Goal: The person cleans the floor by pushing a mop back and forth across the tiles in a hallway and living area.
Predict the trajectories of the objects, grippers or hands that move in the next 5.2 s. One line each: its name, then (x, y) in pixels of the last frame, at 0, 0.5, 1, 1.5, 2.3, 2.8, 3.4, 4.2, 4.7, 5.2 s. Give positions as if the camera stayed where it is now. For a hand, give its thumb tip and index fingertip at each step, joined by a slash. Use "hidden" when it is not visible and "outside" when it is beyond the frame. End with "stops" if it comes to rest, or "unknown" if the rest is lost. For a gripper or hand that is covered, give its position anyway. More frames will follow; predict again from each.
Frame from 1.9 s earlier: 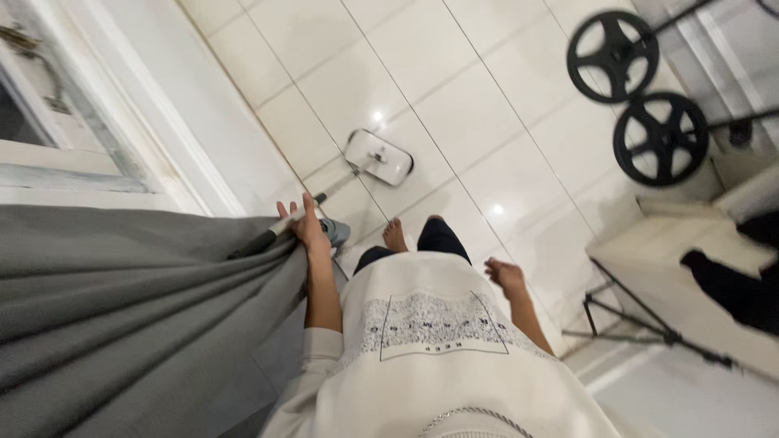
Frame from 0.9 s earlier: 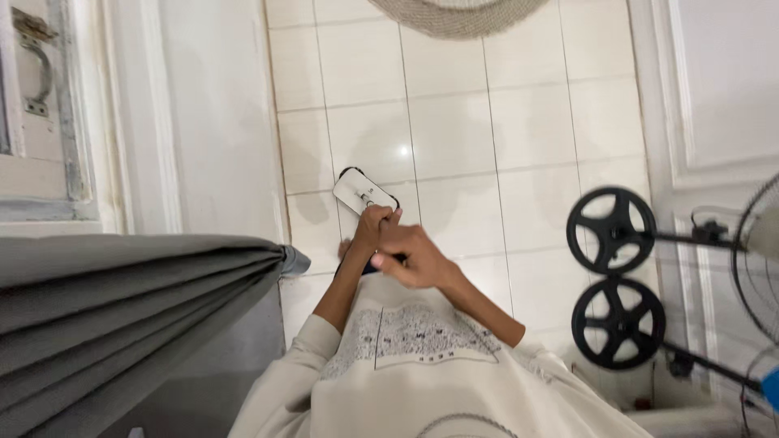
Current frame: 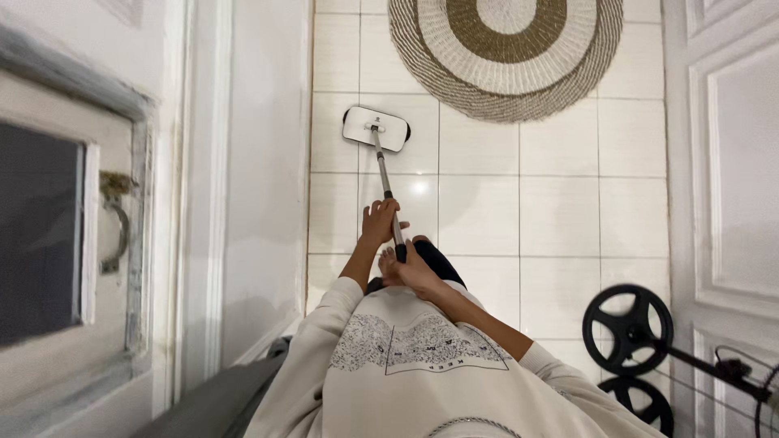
white flat sweeper mop with metal handle: (375, 130) (367, 27) outside outside outside outside outside outside outside outside
left hand: (408, 222)/(395, 210) (387, 116)/(385, 108) (399, 32)/(388, 21) outside outside outside outside outside outside outside
right hand: (389, 261)/(401, 243) (387, 149)/(390, 152) (368, 55)/(360, 60) outside outside outside outside outside outside outside

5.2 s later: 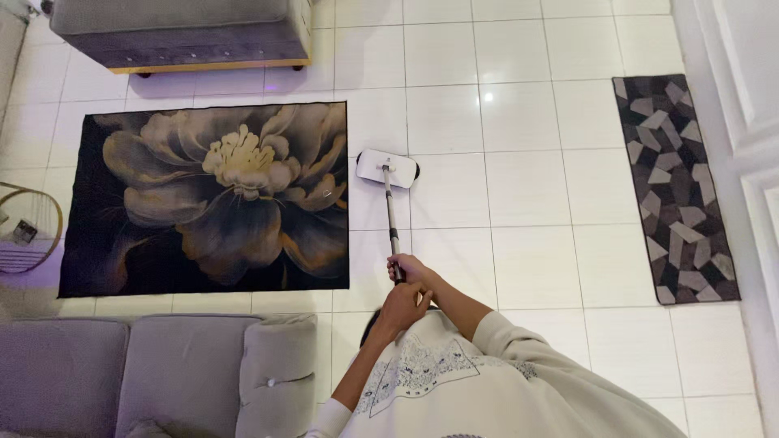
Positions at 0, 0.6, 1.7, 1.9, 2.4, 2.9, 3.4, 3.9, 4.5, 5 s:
white flat sweeper mop with metal handle: (387, 170) (378, 66) outside outside outside outside outside outside outside outside
left hand: (429, 292)/(423, 296) (415, 171)/(409, 176) outside outside outside outside outside outside outside outside
right hand: (385, 255)/(387, 259) (377, 153)/(379, 154) outside outside outside outside outside outside outside outside

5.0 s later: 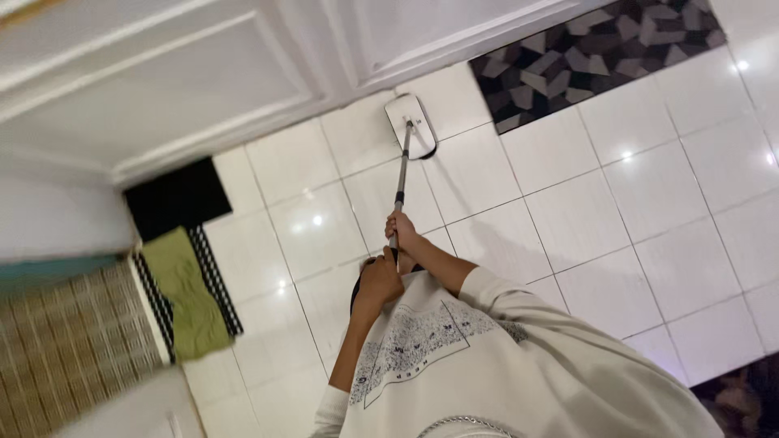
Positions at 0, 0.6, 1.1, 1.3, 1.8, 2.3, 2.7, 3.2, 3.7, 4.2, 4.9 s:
white flat sweeper mop with metal handle: (410, 127) (495, 133) (556, 122) (597, 118) (691, 91) outside outside outside outside outside outside
left hand: (394, 273)/(383, 246) (374, 201)/(378, 187) (426, 192)/(428, 174) (467, 175)/(468, 161) (557, 148)/(558, 132) (640, 112)/(661, 79) (702, 77)/(706, 58) outside outside outside outside
right hand: (387, 213)/(395, 217) (412, 173)/(411, 176) (459, 158)/(458, 163) (494, 148)/(492, 151) (577, 130)/(571, 130) (667, 89)/(662, 90) (718, 61)/(713, 65) outside outside outside outside

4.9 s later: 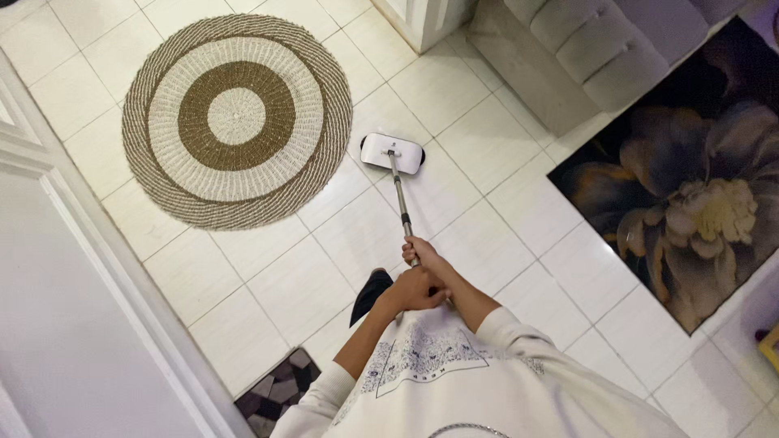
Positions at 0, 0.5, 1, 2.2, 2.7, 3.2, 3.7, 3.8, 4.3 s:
white flat sweeper mop with metal handle: (392, 155) (375, 54) outside outside outside outside outside outside outside
left hand: (446, 294)/(439, 295) (423, 172)/(422, 174) (399, 75)/(400, 78) outside outside outside outside outside outside
right hand: (401, 233)/(408, 241) (385, 141)/(393, 145) (366, 70)/(371, 70) outside outside outside outside outside outside

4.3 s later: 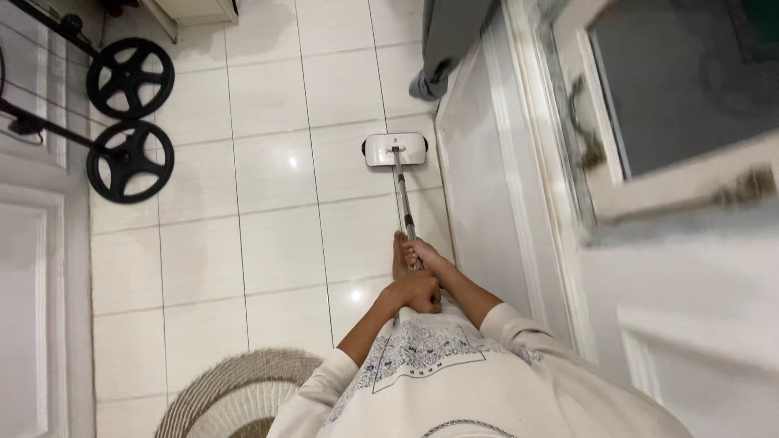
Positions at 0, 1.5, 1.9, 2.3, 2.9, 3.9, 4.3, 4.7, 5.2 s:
white flat sweeper mop with metal handle: (396, 151) outside outside outside outside outside outside (124, 14) (102, 66)
left hand: (436, 308)/(429, 307) (372, 45)/(369, 49) outside outside outside outside outside outside outside
right hand: (399, 242)/(407, 244) (355, 24)/(364, 27) outside outside outside outside outside outside (173, 24)/(176, 36)

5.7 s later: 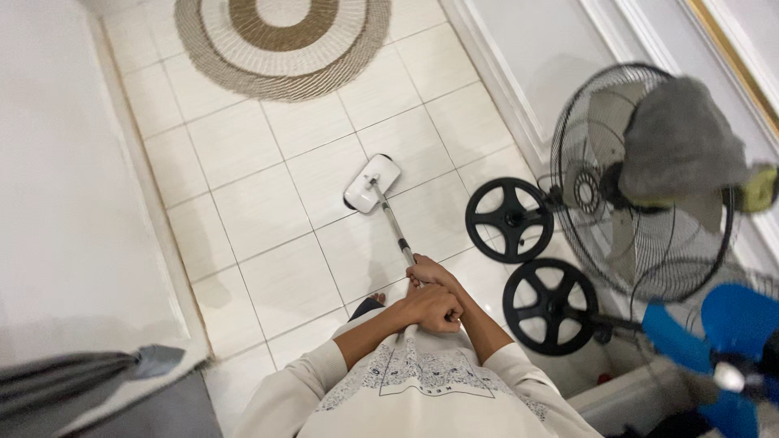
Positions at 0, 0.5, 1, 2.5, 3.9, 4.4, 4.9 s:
white flat sweeper mop with metal handle: (372, 184) (314, 194) (252, 179) (114, 68) outside outside outside
left hand: (453, 325)/(438, 319) (448, 284)/(438, 284) (382, 252)/(381, 251) (222, 131)/(222, 137) (75, 28)/(72, 36) outside outside
right hand: (408, 273)/(409, 267) (387, 259)/(383, 255) (326, 229)/(327, 227) (192, 141)/(197, 139) (75, 44)/(78, 41) outside outside

